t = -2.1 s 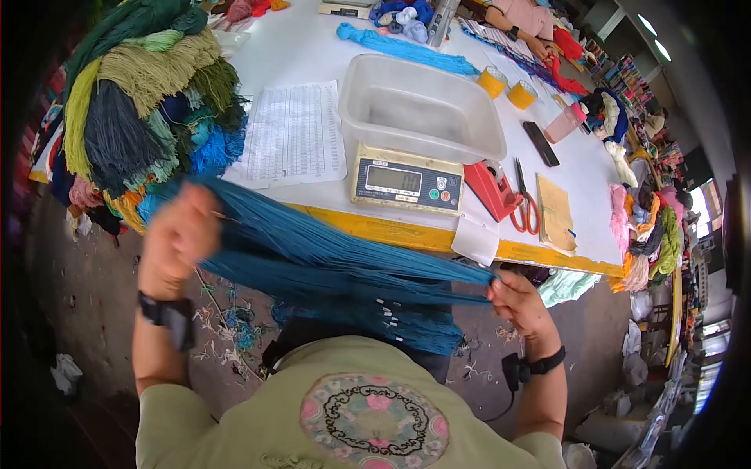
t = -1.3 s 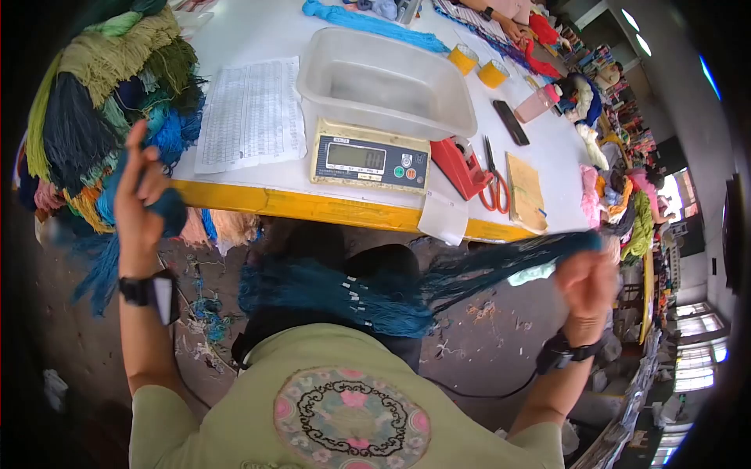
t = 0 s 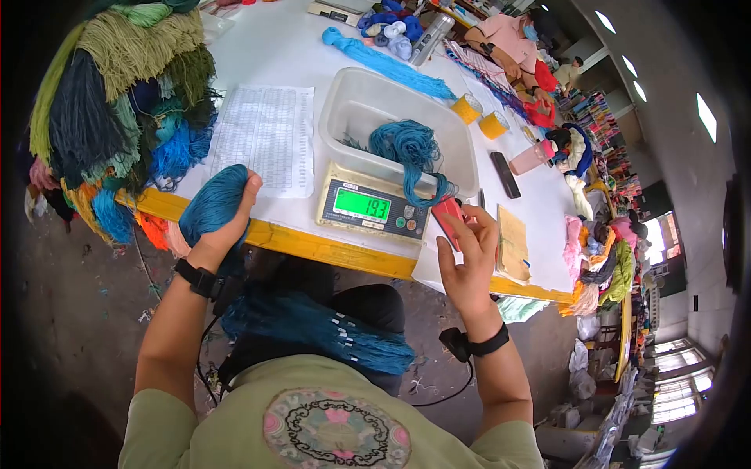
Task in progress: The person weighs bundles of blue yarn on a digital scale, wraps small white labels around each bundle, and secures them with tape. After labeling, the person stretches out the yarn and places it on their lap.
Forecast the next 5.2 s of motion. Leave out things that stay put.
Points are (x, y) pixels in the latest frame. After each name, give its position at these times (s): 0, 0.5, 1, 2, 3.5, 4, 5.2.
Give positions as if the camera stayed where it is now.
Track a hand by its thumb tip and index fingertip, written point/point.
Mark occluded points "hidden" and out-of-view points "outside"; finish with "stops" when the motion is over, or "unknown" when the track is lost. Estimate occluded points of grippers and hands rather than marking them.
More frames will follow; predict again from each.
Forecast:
large teal yarn hank: (215, 205) (214, 209) (284, 275) (330, 289) (321, 288) (318, 285) (293, 288)
thin teal yarn skein: (406, 148) (406, 149) (396, 214) (376, 255) (359, 262) (368, 264) (344, 357)
small white label: hidden hidden hidden hidden (376, 306) (379, 294) (357, 273)
left hand: (258, 178)/(254, 185) (259, 179)/(254, 185) (339, 307)/(352, 225) (372, 302)/(385, 277) (372, 318)/(358, 335) (374, 296)/(374, 282) (305, 368)/(366, 228)
right hand: (444, 240)/(447, 217) (420, 220)/(425, 195) (355, 359)/(364, 353) (432, 253)/(438, 246) (375, 316)/(385, 307) (383, 306)/(399, 279) (347, 301)/(355, 266)

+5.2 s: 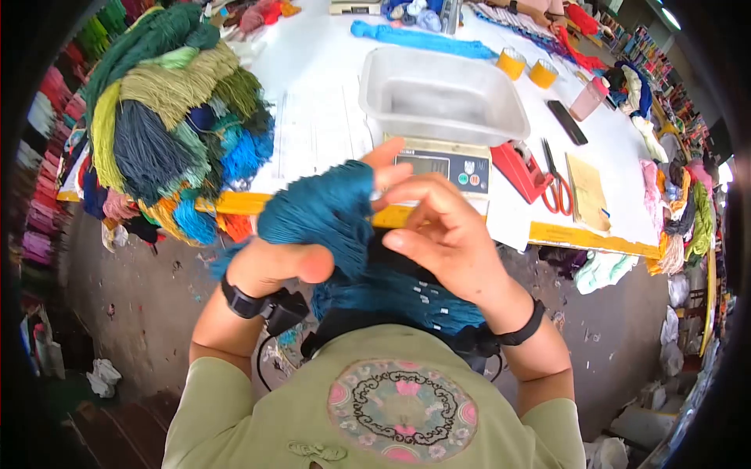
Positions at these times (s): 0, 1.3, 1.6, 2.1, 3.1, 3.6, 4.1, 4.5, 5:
large teal yarn hank: (319, 213) (251, 238) (181, 256) (235, 212) (277, 188) (278, 190) (268, 191) (431, 258) (401, 249)
thin teal yarn skein: hidden (453, 276) (478, 300) (541, 171) (429, 102) (430, 103) (570, 155) (492, 285) (457, 289)
left hand: (317, 271)/(392, 165) (144, 184)/(150, 183) (103, 206)/(106, 208) (280, 158)/(291, 161) (306, 161)/(309, 171) (306, 163)/(308, 171) (291, 179)/(299, 151) (484, 294)/(514, 261) (450, 271)/(468, 246)
right hand: (393, 242)/(395, 207) (556, 272)/(556, 284) (583, 290)/(582, 298) unknown

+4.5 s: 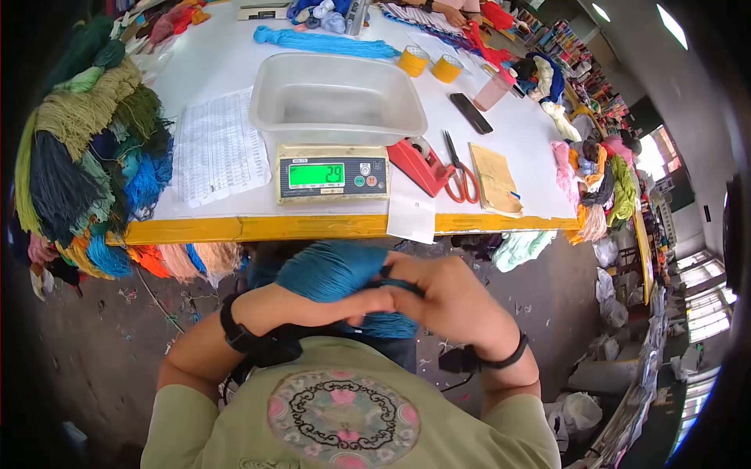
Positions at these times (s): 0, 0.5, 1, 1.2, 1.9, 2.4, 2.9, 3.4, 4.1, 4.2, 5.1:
large teal yarn hank: (329, 270) (292, 264) (286, 254) (281, 252) (289, 265) (306, 251) (298, 253) (147, 240) (351, 260) (341, 265) (210, 226)
thin teal yarn skein: (397, 287) (364, 296) (364, 283) (363, 276) (358, 278) (380, 269) (380, 260) (341, 282) hidden hidden hidden
small white label: hidden hidden hidden (435, 212) (354, 235) (359, 274) (361, 253) (295, 277) hidden hidden hidden
left hand: (389, 298)/(416, 260) (352, 279)/(368, 250) (348, 263)/(358, 235) (343, 256)/(348, 221) (352, 255)/(363, 210) (365, 262)/(347, 295) (353, 248)/(354, 237) (168, 238)/(180, 241) (317, 291)/(350, 354) (286, 307)/(327, 358) (183, 261)/(193, 247)
right hand: (389, 294)/(388, 281) (427, 206)/(427, 198) (429, 210)/(431, 198) (425, 212)/(432, 201) (357, 254)/(355, 222) (366, 277)/(371, 264) (362, 263)/(373, 236) (466, 281)/(462, 290) (311, 279)/(299, 250) (316, 275)/(307, 265) (260, 261)/(258, 247)

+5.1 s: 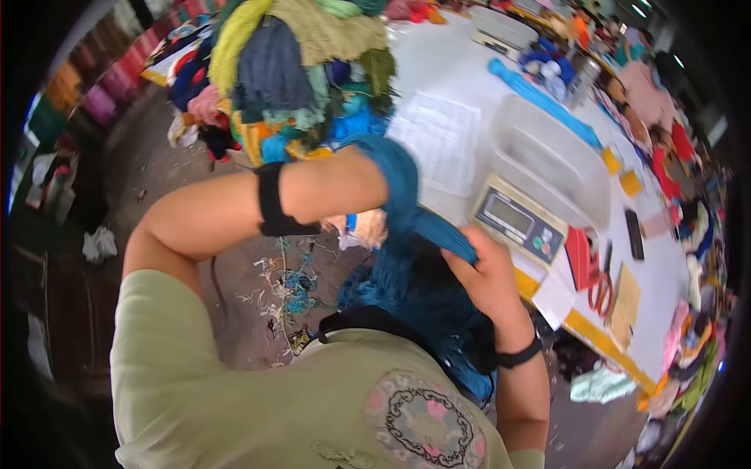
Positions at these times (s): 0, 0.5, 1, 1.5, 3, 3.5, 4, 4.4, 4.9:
large teal yarn hank: (397, 199) (401, 243) (399, 182) (414, 27) (404, 68) (404, 68) (404, 68) (404, 68) hidden
bunch of labeled teal skeins: (422, 322) (422, 322) (422, 322) (422, 322) (437, 311) (457, 324) (558, 398) (650, 436) hidden
left hand: (374, 209)/(392, 204) (441, 285)/(456, 276) (388, 133)/(406, 127) outside (421, 299)/(438, 285) (439, 300)/(455, 289) (551, 385)/(550, 374) (649, 437)/(651, 424) (658, 370)/(654, 361)
right hand: (446, 254)/(452, 242) (424, 263)/(436, 224) (495, 226)/(480, 232) (502, 254)/(504, 253) (444, 346)/(452, 330) (472, 353)/(470, 329) (581, 430)/(580, 411) unknown

